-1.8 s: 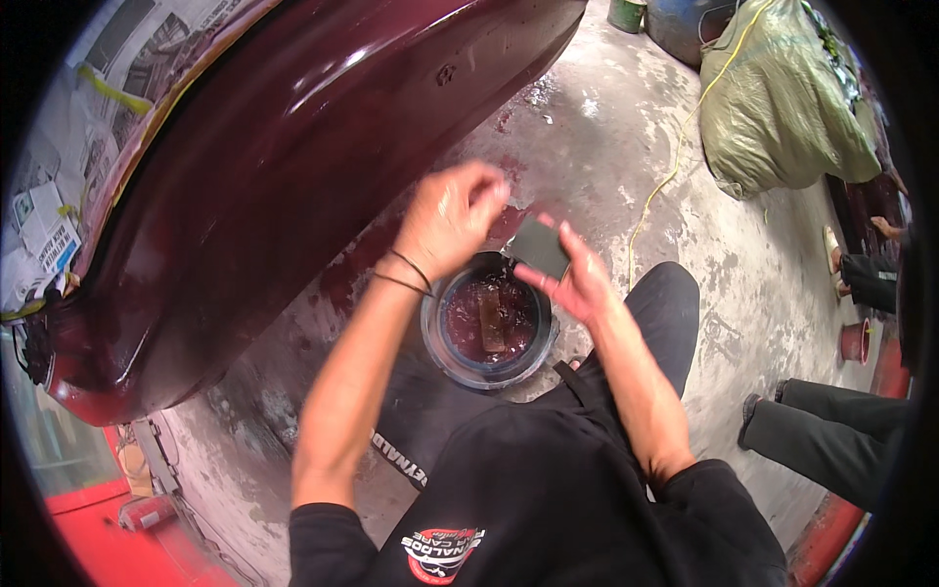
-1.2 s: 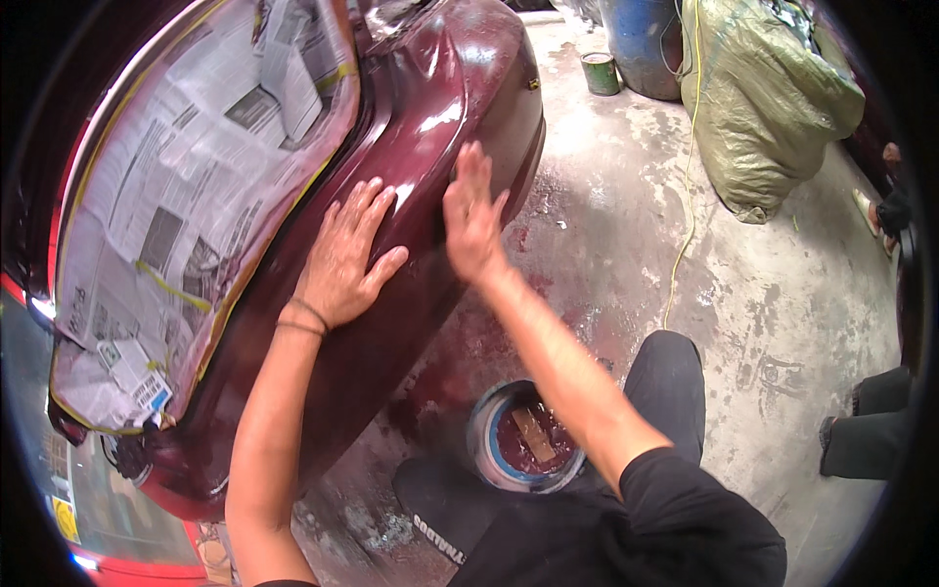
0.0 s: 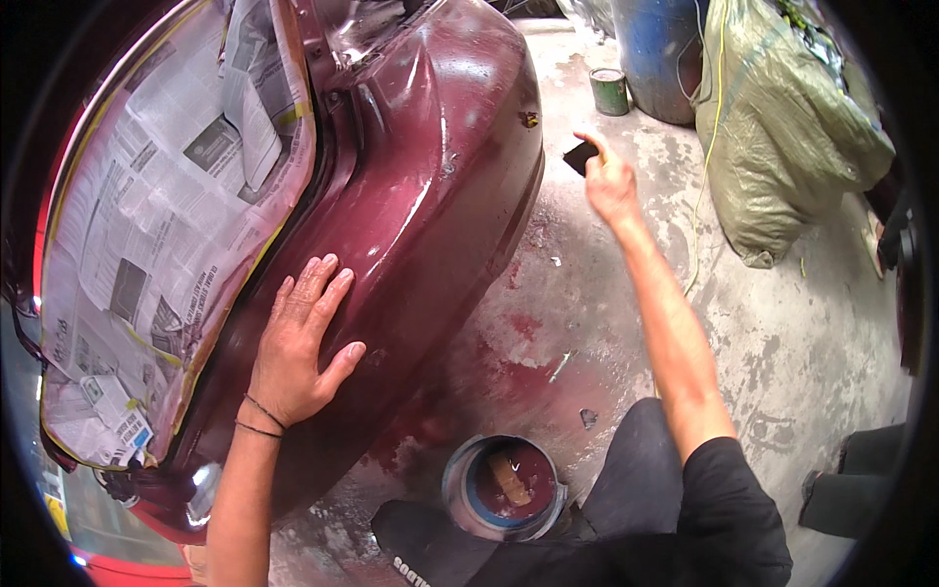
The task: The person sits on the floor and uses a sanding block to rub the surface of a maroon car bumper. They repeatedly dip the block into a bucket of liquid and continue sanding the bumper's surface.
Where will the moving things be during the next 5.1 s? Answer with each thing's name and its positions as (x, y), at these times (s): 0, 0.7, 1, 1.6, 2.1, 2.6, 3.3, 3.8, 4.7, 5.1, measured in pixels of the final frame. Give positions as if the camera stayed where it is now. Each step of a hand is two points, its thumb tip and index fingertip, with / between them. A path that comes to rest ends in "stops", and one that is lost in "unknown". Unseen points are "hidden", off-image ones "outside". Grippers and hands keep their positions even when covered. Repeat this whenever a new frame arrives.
dark sandpaper sanding block: (581, 156) (564, 124) (561, 122) (553, 128) (545, 142) (546, 110) (499, 185) (478, 207) (418, 338) (479, 244)
right hand: (587, 154)/(580, 134) (544, 127)/(533, 112) (541, 124)/(531, 108) (536, 130)/(533, 116) (525, 139)/(524, 131) (513, 130)/(536, 103) (484, 191)/(505, 167) (462, 228)/(487, 186) (402, 357)/(430, 310) (467, 250)/(491, 214)

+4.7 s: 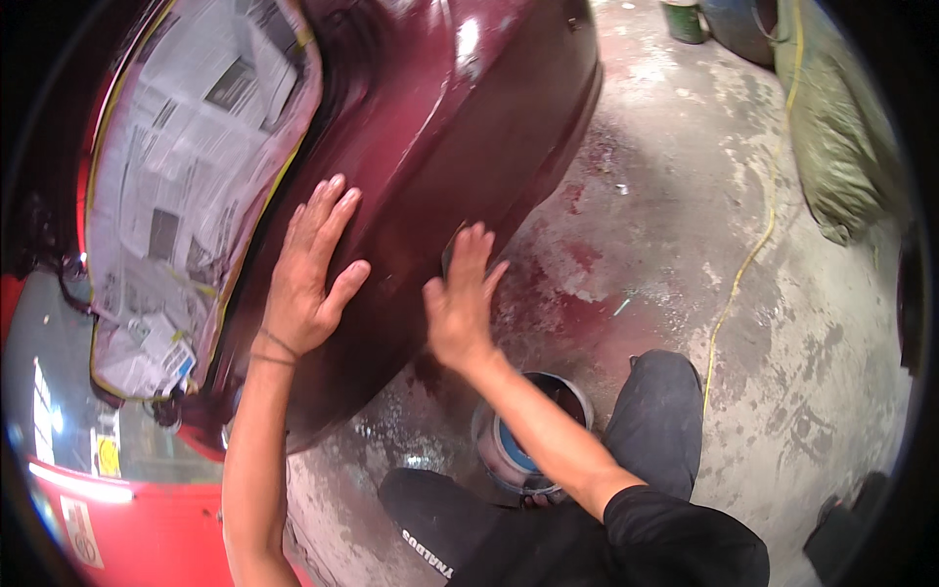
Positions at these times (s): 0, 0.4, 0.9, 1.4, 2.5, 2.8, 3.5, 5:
dark sandpaper sanding block: (456, 252) (525, 151) (501, 191) (479, 230) (471, 216) hidden hidden hidden
left hand: (366, 265)/(355, 192) (374, 256)/(364, 187) (409, 226)/(385, 156) (417, 203)/(404, 138) (397, 207)/(399, 149) (424, 176)/(416, 115) (440, 238)/(431, 167) (458, 256)/(447, 181)
right hand: (438, 272)/(471, 223) (509, 156)/(541, 120) (555, 155)/(575, 122) (458, 233)/(503, 193) (457, 238)/(483, 184) (446, 182)/(494, 133) outside outside

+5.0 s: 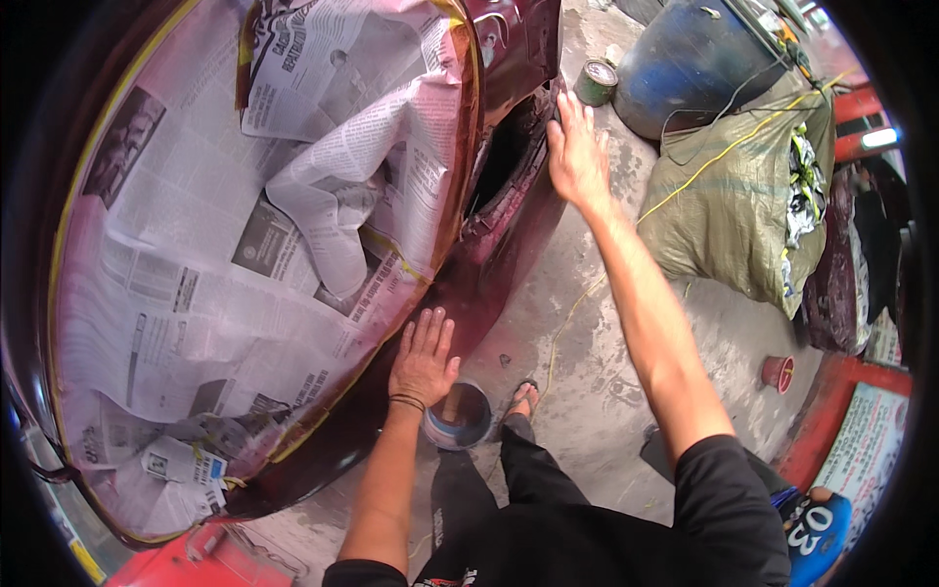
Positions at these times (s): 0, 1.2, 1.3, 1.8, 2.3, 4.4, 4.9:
dark sandpaper sanding block: hidden (655, 306) (632, 275) (583, 210) (645, 205) (479, 333) (485, 337)
left hand: (454, 361)/(447, 319) (448, 361)/(427, 325) (464, 367)/(430, 326) (580, 221)/(548, 204) (623, 222)/(598, 189) (445, 302)/(426, 327) (452, 285)/(425, 297)
right hand: (549, 127)/(562, 94) (658, 306)/(644, 298) (637, 279)/(618, 267) (595, 228)/(566, 242) (636, 291)/(615, 319) (487, 77)/(361, 124) (482, 89)/(363, 122)

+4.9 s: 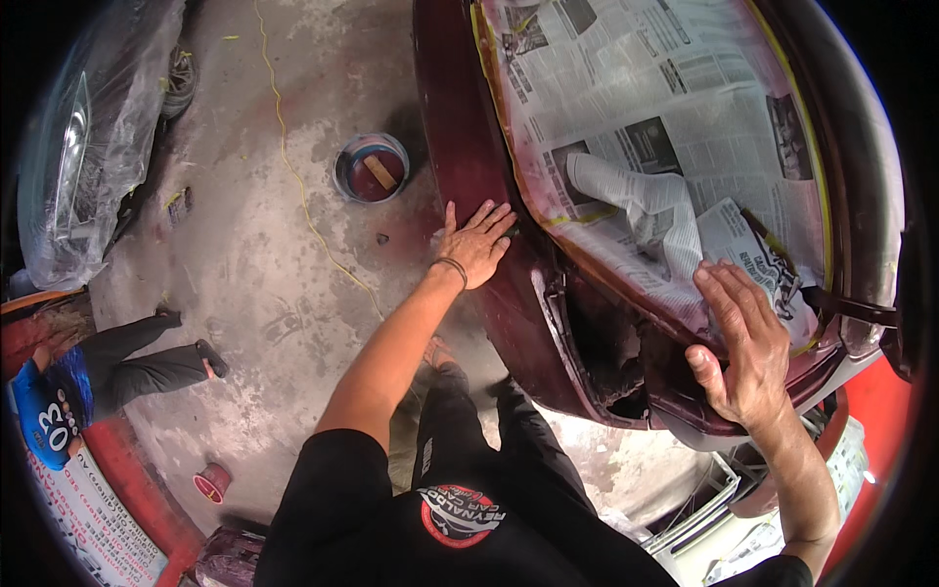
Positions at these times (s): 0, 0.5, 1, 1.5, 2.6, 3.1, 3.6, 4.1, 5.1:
dark sandpaper sanding block: (448, 238) (445, 238) (443, 238) (441, 239) (498, 284) hidden hidden hidden hidden
left hand: (509, 242)/(510, 215) (506, 246)/(506, 220) (503, 260)/(493, 230) (485, 251)/(465, 219) (531, 298)/(508, 267) (588, 391)/(559, 359) (571, 377)/(540, 352) (575, 368)/(539, 349) (546, 370)/(521, 358)

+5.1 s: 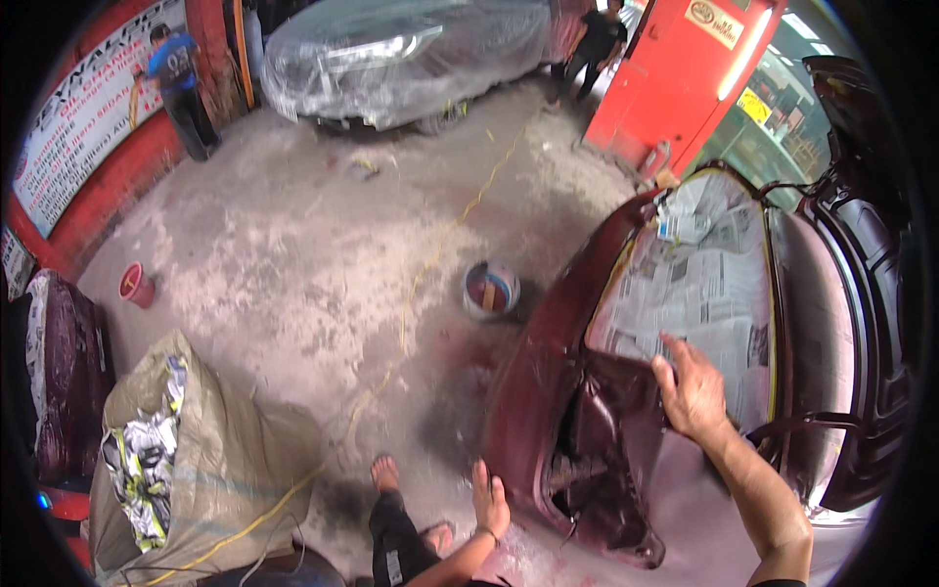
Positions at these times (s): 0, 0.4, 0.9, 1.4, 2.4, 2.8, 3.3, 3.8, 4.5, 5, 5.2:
dark sandpaper sanding block: hidden hidden hidden hidden hidden hidden hidden (523, 375) (242, 323) (239, 366) (238, 386)
left hand: (496, 474)/(478, 461) (514, 444)/(504, 418) (536, 449)/(526, 421) (540, 420)/(533, 394) (534, 380)/(525, 361) (532, 422)/(522, 394) (541, 410)/(528, 384) (545, 396)/(542, 379) (238, 330)/(242, 327) (232, 422)/(239, 429) (233, 374)/(246, 379)
right hand: (661, 364)/(669, 338) (657, 365)/(668, 340) (664, 361)/(668, 337) (665, 361)/(669, 336) (663, 361)/(668, 335) (662, 366)/(666, 342) (658, 374)/(668, 350) (663, 379)/(676, 357) (626, 334)/(645, 298) (442, 219)/(452, 190) (469, 221)/(477, 202)

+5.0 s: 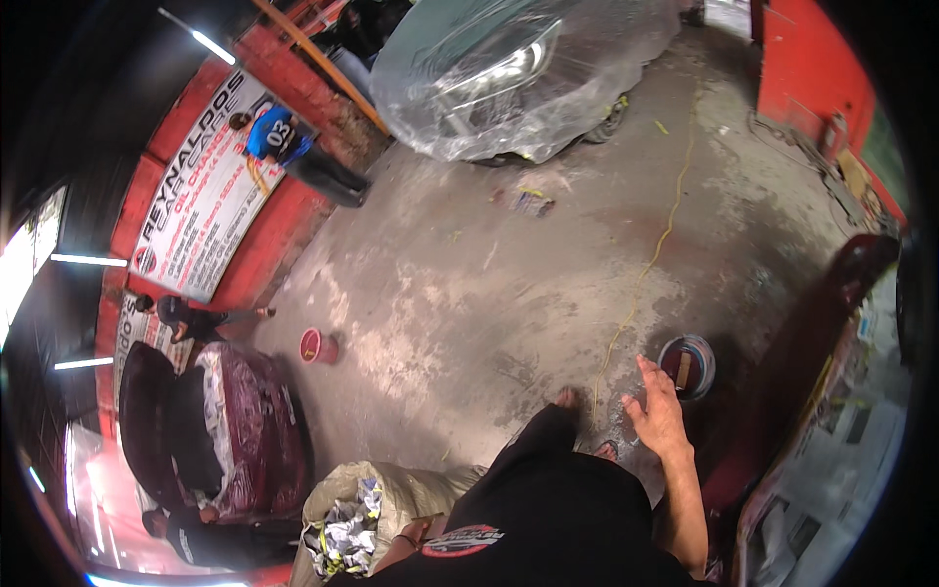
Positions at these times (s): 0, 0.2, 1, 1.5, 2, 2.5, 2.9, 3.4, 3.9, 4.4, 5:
dark sandpaper sanding block: (430, 470) (430, 489) (578, 201) (594, 201) (733, 281) (700, 363) (676, 352) (674, 411) (666, 475) (688, 554) hidden
round grey-blue bucket: (685, 367) (685, 367) (685, 367) (685, 367) (685, 367) (685, 367) (685, 367) (673, 367) (678, 385) stops
left hand: (424, 518)/(430, 519) (425, 480)/(438, 481) (576, 193)/(577, 196) (598, 202)/(594, 201) (738, 276)/(738, 289) (711, 358)/(706, 367) (682, 344)/(682, 346) (702, 368)/(708, 366) (690, 437)/(690, 447) unknown
right hand: (628, 402)/(642, 358) (662, 370)/(673, 336) (646, 409)/(643, 420) (703, 332)/(706, 345) (735, 286)/(732, 313) (696, 369)/(694, 381) (678, 357)/(685, 360) (668, 368)/(669, 377) (663, 470)/(663, 482) (704, 537)/(690, 564) outside

